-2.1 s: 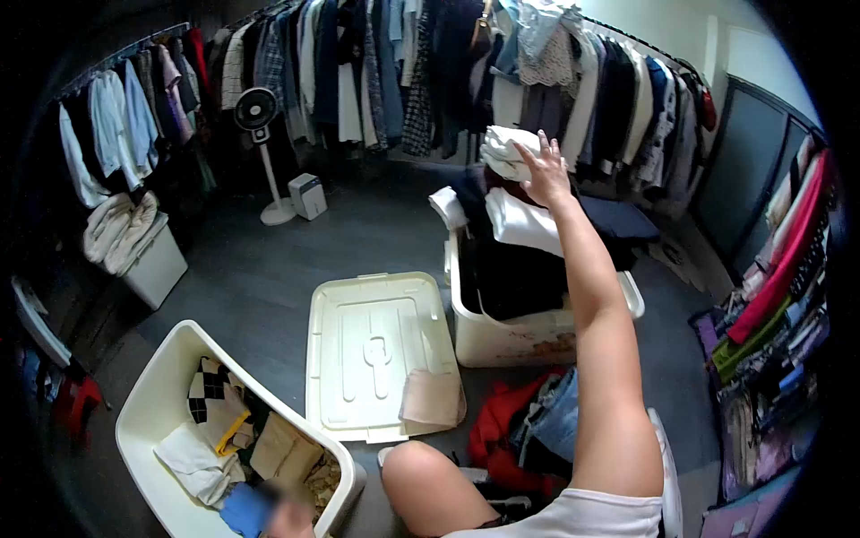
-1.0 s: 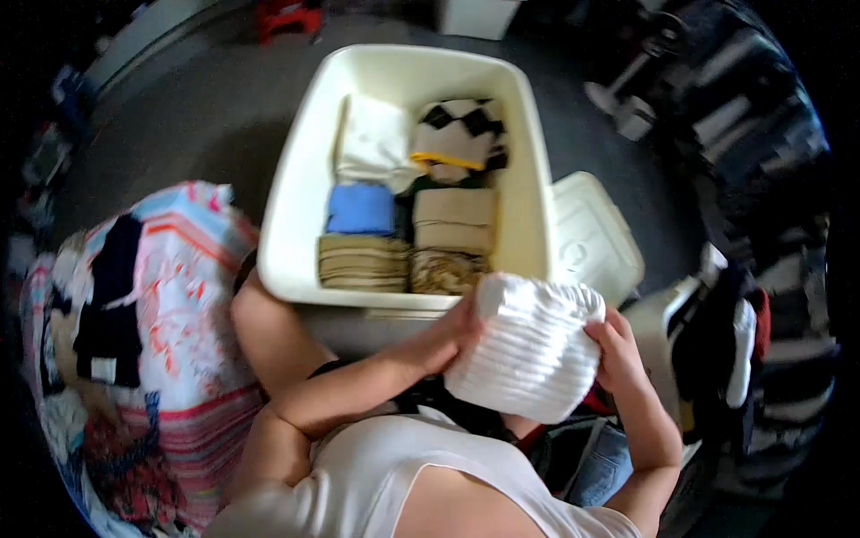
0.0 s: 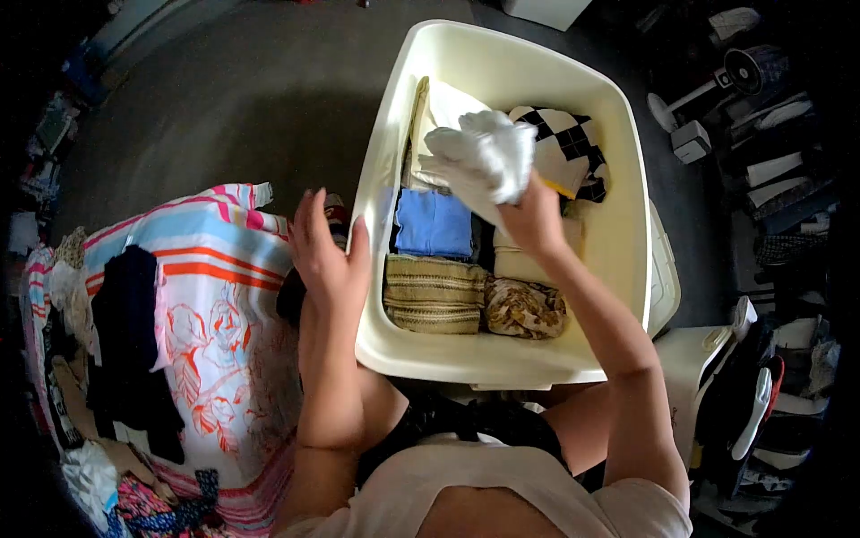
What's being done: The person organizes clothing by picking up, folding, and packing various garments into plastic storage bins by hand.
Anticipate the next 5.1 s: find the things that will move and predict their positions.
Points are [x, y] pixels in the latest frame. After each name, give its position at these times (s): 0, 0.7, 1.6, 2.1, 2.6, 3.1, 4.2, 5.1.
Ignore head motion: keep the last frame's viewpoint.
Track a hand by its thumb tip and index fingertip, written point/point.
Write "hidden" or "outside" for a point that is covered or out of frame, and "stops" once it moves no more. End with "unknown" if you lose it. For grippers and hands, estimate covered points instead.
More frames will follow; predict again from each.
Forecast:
white ribbed folded garment: [481, 161] [433, 223] stops
dark red folded garment: hidden hidden [778, 388] [774, 392] [767, 393] [767, 384] [727, 427] [659, 300]
left hand: [357, 221]/[322, 190] [377, 237]/[356, 211] [596, 394]/[611, 348] [598, 390]/[596, 359] [598, 388]/[597, 360] [599, 386]/[599, 359] [738, 450]/[759, 360] [431, 333]/[420, 309]
right hand: [497, 199]/[505, 165] [437, 268]/[431, 241] [778, 405]/[784, 403] [771, 367]/[784, 370] [772, 372]/[778, 377] [777, 381]/[778, 376] [767, 423]/[774, 396] [687, 334]/[698, 294]

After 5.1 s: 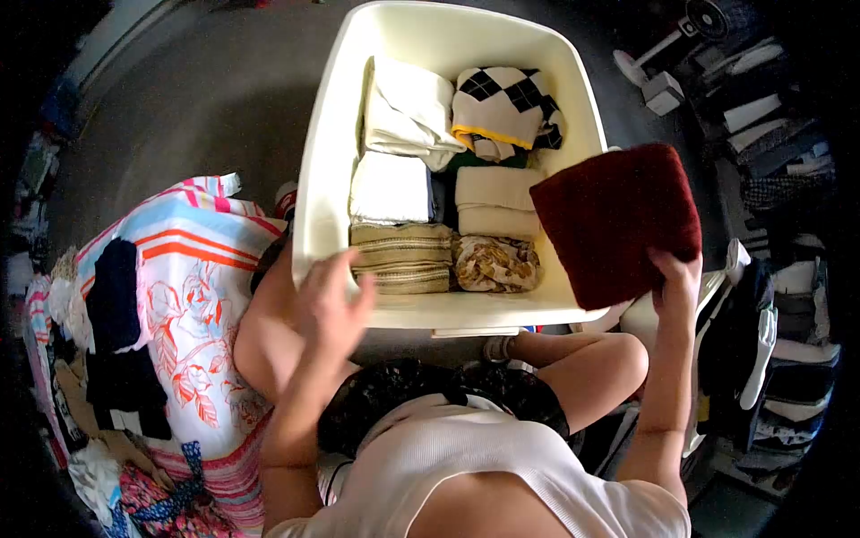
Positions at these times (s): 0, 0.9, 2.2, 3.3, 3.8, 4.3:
dark red folded garment: [618, 225] [508, 261] stops
smooth white folded garment: [758, 358] [758, 358] [761, 361] [652, 352] [523, 315] [548, 219]
left hand: [368, 274]/[355, 251] [337, 257]/[338, 247] [527, 279]/[528, 256] [632, 282]/[656, 291] [463, 278]/[476, 264] [328, 212]/[289, 181]
right hand: [652, 251]/[659, 210] [496, 218]/[489, 203] [757, 375]/[777, 370] [744, 354]/[724, 329] [608, 345]/[590, 297] [612, 227]/[596, 201]

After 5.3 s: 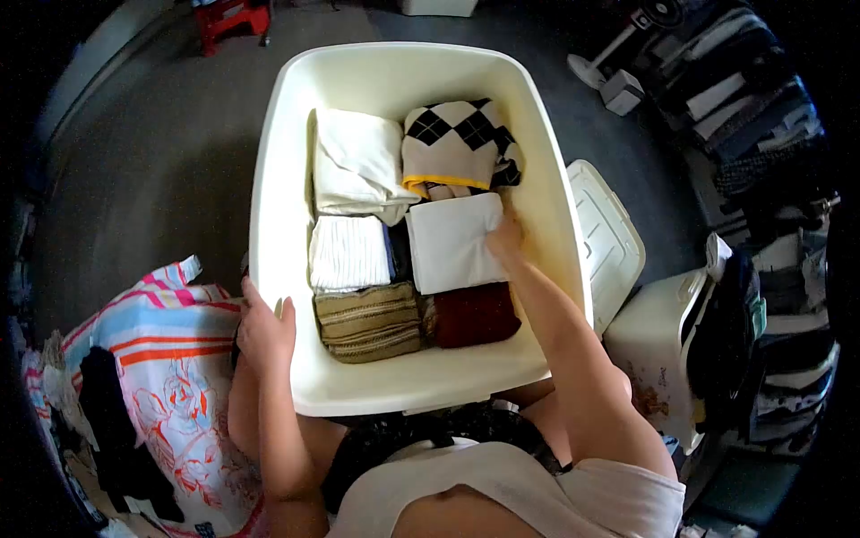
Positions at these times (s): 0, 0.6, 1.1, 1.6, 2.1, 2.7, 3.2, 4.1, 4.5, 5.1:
smooth white folded garment: [457, 243] [445, 237] [436, 229] [436, 229] [436, 229] [436, 229] hidden hidden hidden hidden
black garment with white lettering: [728, 352] [728, 352] [728, 352] [728, 352] [775, 347] [641, 261] [453, 239] [472, 241] stops
navy folded garment: hidden hidden hidden hidden [745, 375] [745, 375] [745, 375] [745, 375] [745, 375] [766, 345]
right hand: [493, 226]/[508, 203] [468, 271]/[475, 246] unknown

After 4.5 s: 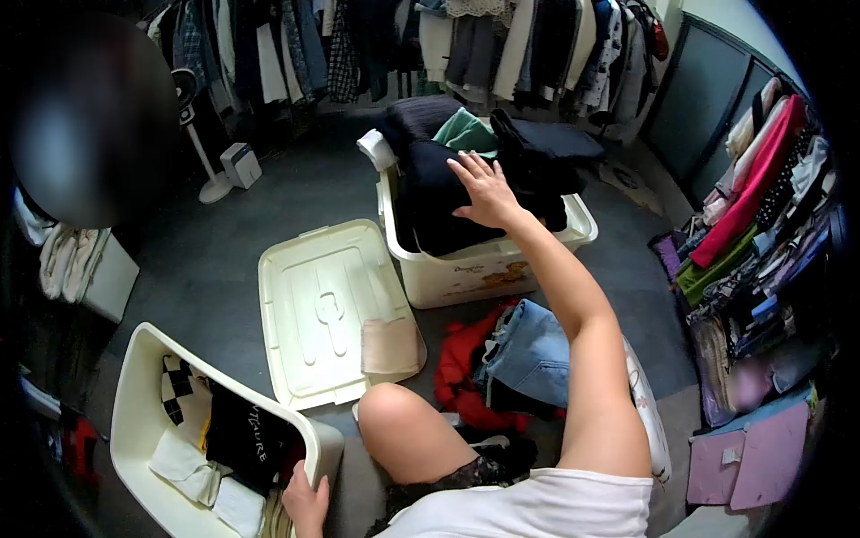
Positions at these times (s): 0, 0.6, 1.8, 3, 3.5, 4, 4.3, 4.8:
navy folded garment: [450, 188] [431, 138] [218, 514] [232, 495] stops
black knit folded garment: hidden [435, 212] [435, 212] [435, 212] [435, 212] [419, 184] [386, 145] [260, 537]
left hand: [326, 482]/[302, 464] [324, 481]/[295, 460] outside outside [263, 511]/[230, 501] [264, 521]/[231, 513] [265, 503]/[240, 492] outside/[247, 513]
right hand: [459, 210]/[452, 161] [450, 120]/[457, 97] [199, 498]/[210, 483] [263, 386]/[249, 381] [455, 227]/[440, 174] [459, 169]/[449, 145] [416, 116]/[416, 93] [286, 452]/[287, 464]

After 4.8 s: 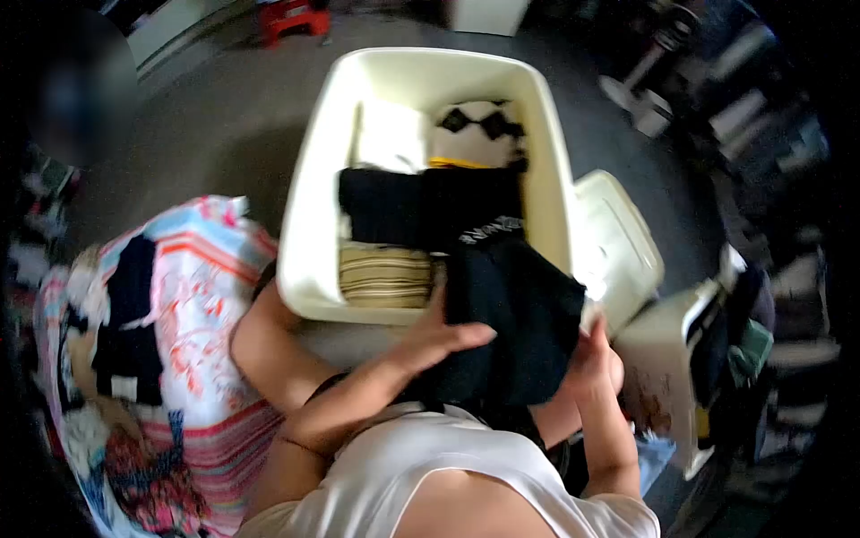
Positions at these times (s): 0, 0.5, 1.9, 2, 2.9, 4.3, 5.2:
black knit folded garment: [508, 323] [388, 173] [365, 210] stops
dark square-folded garment: [726, 352] [726, 352] [726, 352] [726, 352] [753, 312] [422, 274] [352, 278]
left hand: [483, 330]/[463, 271] [300, 247]/[272, 219] unknown
right hand: [593, 315]/[551, 307] [440, 171]/[430, 179] unknown

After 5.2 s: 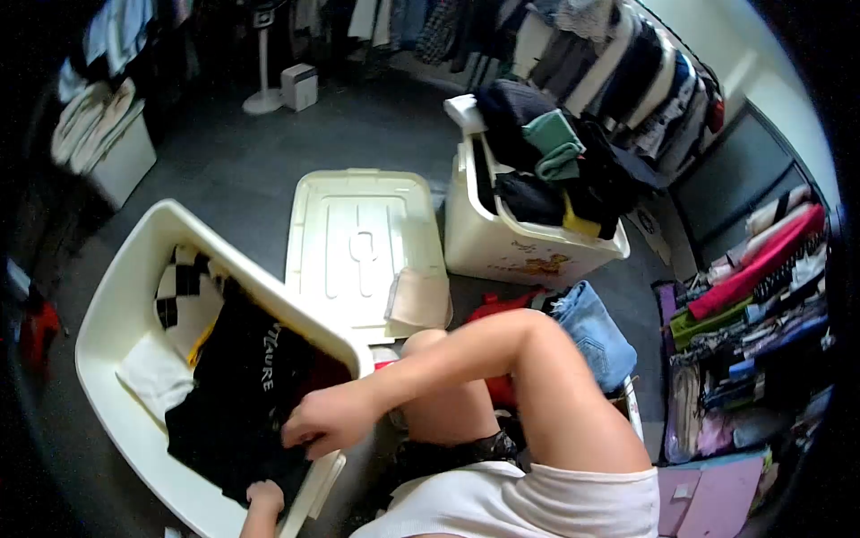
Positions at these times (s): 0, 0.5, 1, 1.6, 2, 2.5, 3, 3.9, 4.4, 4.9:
dark square-folded garment: [262, 473] [234, 464] [261, 481] stops
black garment with white tag: [529, 198] [530, 189] [526, 173] [263, 527] outside outside outside hidden hidden hidden
left hand: [281, 507]/[268, 499] [293, 452]/[281, 435] [283, 410]/[272, 393] [301, 485]/[284, 455] [285, 525]/[263, 487] outside/[264, 507] outside/[301, 512] unknown
right hand: [315, 454]/[292, 443] [537, 216]/[534, 187] [541, 175]/[532, 158] [347, 386]/[315, 401] [329, 466]/[297, 446] [325, 519]/[283, 489] [323, 532]/[273, 511] outside outside/[294, 525] unknown

